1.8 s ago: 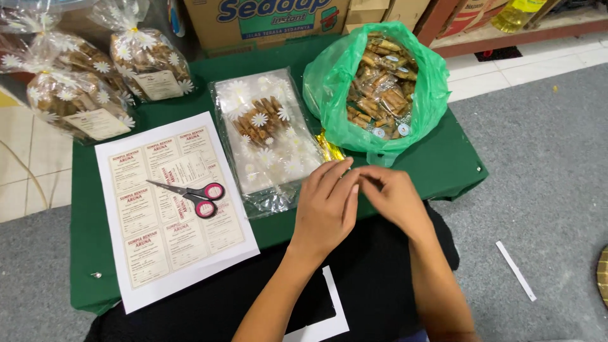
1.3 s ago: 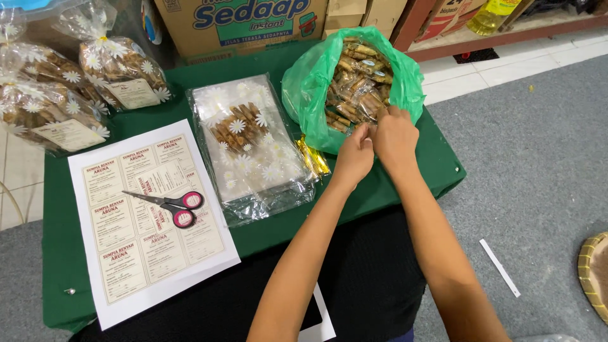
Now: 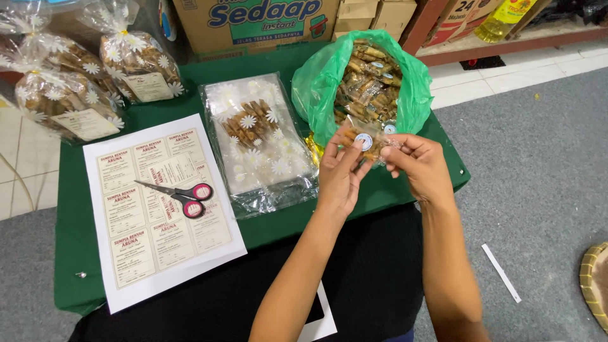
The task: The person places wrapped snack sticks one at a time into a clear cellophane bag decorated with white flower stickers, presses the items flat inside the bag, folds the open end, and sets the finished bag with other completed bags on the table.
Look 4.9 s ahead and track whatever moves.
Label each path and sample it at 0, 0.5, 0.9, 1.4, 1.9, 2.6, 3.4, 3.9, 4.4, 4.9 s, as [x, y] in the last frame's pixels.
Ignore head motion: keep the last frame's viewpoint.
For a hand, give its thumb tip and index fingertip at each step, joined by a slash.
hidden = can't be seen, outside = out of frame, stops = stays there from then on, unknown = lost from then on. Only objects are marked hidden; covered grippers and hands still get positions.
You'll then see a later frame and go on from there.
wrapped snack stick with round sticker: [362, 143] [349, 181] [336, 194] [303, 193] [291, 166] [280, 147] [275, 140] [279, 135] [269, 111] [264, 106]
left hand: [358, 143]/[347, 128] [338, 172]/[334, 158] [332, 221]/[325, 205] [282, 202]/[290, 184] [305, 192]/[289, 167] [306, 196]/[292, 167] [304, 194]/[291, 170] [304, 194]/[292, 172] [301, 193]/[292, 172] [294, 194]/[291, 173]
right hand: [384, 153]/[385, 138] [368, 187]/[361, 180] [354, 210]/[355, 209] [315, 210]/[317, 212] [299, 184]/[299, 183] [276, 190]/[276, 169] [272, 179]/[277, 160] [280, 175]/[285, 163] [301, 188]/[305, 180] [299, 192]/[304, 187]

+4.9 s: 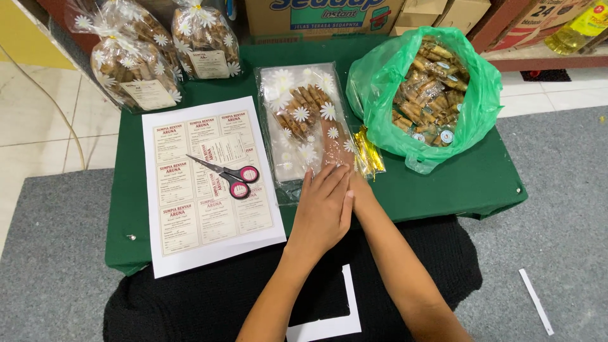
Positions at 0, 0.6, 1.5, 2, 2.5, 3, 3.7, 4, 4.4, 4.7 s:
left hand: [352, 192]/[351, 171] [339, 195]/[350, 176] [303, 190]/[315, 166] [299, 192]/[305, 161] [298, 194]/[306, 163] [297, 198]/[308, 166] stops
right hand: [342, 190]/[348, 185] [294, 153]/[303, 151] [284, 160]/[281, 134] [289, 164]/[283, 134] [294, 157]/[296, 129] [289, 155]/[296, 124] [303, 154]/[308, 127] [302, 158]/[312, 128] [311, 146]/[313, 123] [308, 146]/[317, 121]

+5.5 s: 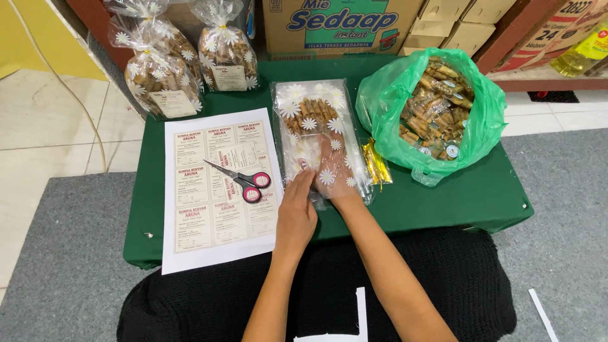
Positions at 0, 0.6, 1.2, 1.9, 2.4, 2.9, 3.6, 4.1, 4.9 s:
left hand: [307, 199]/[315, 170] [358, 181]/[363, 167] [358, 183]/[366, 168] [357, 186]/[364, 171] [360, 191]/[369, 173] [316, 201]/[319, 154] [312, 195]/[318, 160] [346, 197]/[335, 164] [414, 149]/[410, 134]
right hand: [308, 171]/[320, 133] [323, 154]/[332, 133] [343, 183]/[349, 163] [346, 200]/[348, 183] [308, 166]/[309, 151] [297, 167]/[295, 145] [316, 164]/[315, 137] [346, 202]/[338, 191] [436, 134]/[433, 127]

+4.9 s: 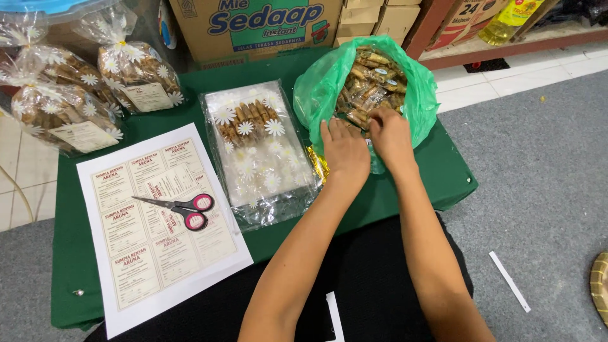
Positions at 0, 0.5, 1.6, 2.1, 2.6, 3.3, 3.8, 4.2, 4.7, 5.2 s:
wrapped snack stick with round sticker: hidden hidden [355, 136] [350, 176] [331, 205] [323, 223] [314, 247] [304, 212] [285, 210] [265, 201]
left hand: [355, 142]/[349, 127] [344, 144]/[340, 132] [351, 147]/[345, 136] [352, 185]/[346, 170] [344, 212]/[334, 193] [336, 233]/[329, 210] [320, 257]/[318, 235] [269, 231]/[271, 225] [258, 223]/[257, 196] [251, 213]/[253, 193]
right hand: [372, 124]/[368, 118] [368, 120]/[364, 112] [379, 121]/[372, 118] [365, 160]/[363, 145] [343, 192]/[339, 183] [329, 212]/[324, 208] [339, 239]/[333, 236] [328, 220]/[328, 216] [308, 212]/[310, 220] [278, 217]/[271, 217]

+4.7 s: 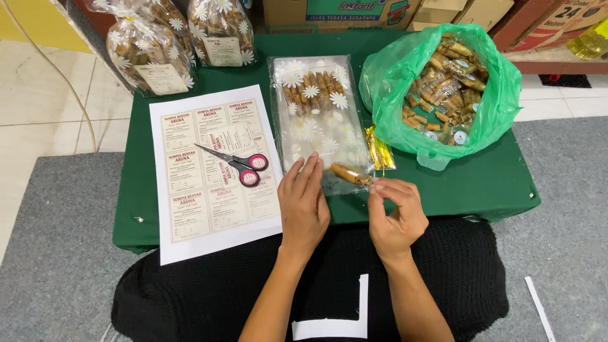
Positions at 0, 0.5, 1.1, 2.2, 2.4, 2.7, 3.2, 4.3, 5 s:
wrapped snack stick with round sticker: [350, 175] [326, 165] [301, 140] [292, 125] [293, 125] [289, 121] [291, 119] stops
left hand: [316, 184]/[322, 158] [313, 173]/[321, 153] [319, 181]/[317, 155] [315, 183]/[313, 157] [311, 184]/[312, 160] [308, 184]/[314, 163] [292, 179]/[303, 168] [280, 139]/[282, 122] [280, 142]/[279, 123]
right hand: [371, 182]/[373, 189] [334, 183]/[329, 181] [304, 156]/[303, 144] [298, 174]/[297, 145] [303, 175]/[306, 165] [301, 174]/[292, 156] [310, 175]/[294, 154] [300, 165]/[285, 140] [307, 163]/[290, 145]

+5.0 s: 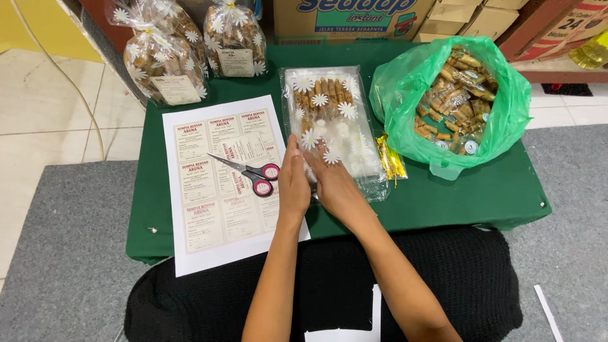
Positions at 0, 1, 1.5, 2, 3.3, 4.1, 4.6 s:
left hand: [297, 154]/[295, 135] [295, 154]/[295, 138] [295, 147]/[295, 134] [292, 105]/[286, 96] [294, 120]/[285, 103] [290, 113]/[282, 100] [377, 124]/[374, 95]
right hand: [322, 175]/[305, 157] [316, 172]/[303, 154] [316, 173]/[314, 154] [322, 174]/[319, 154] [312, 169]/[302, 156] [318, 183]/[307, 159] [363, 197]/[356, 196]

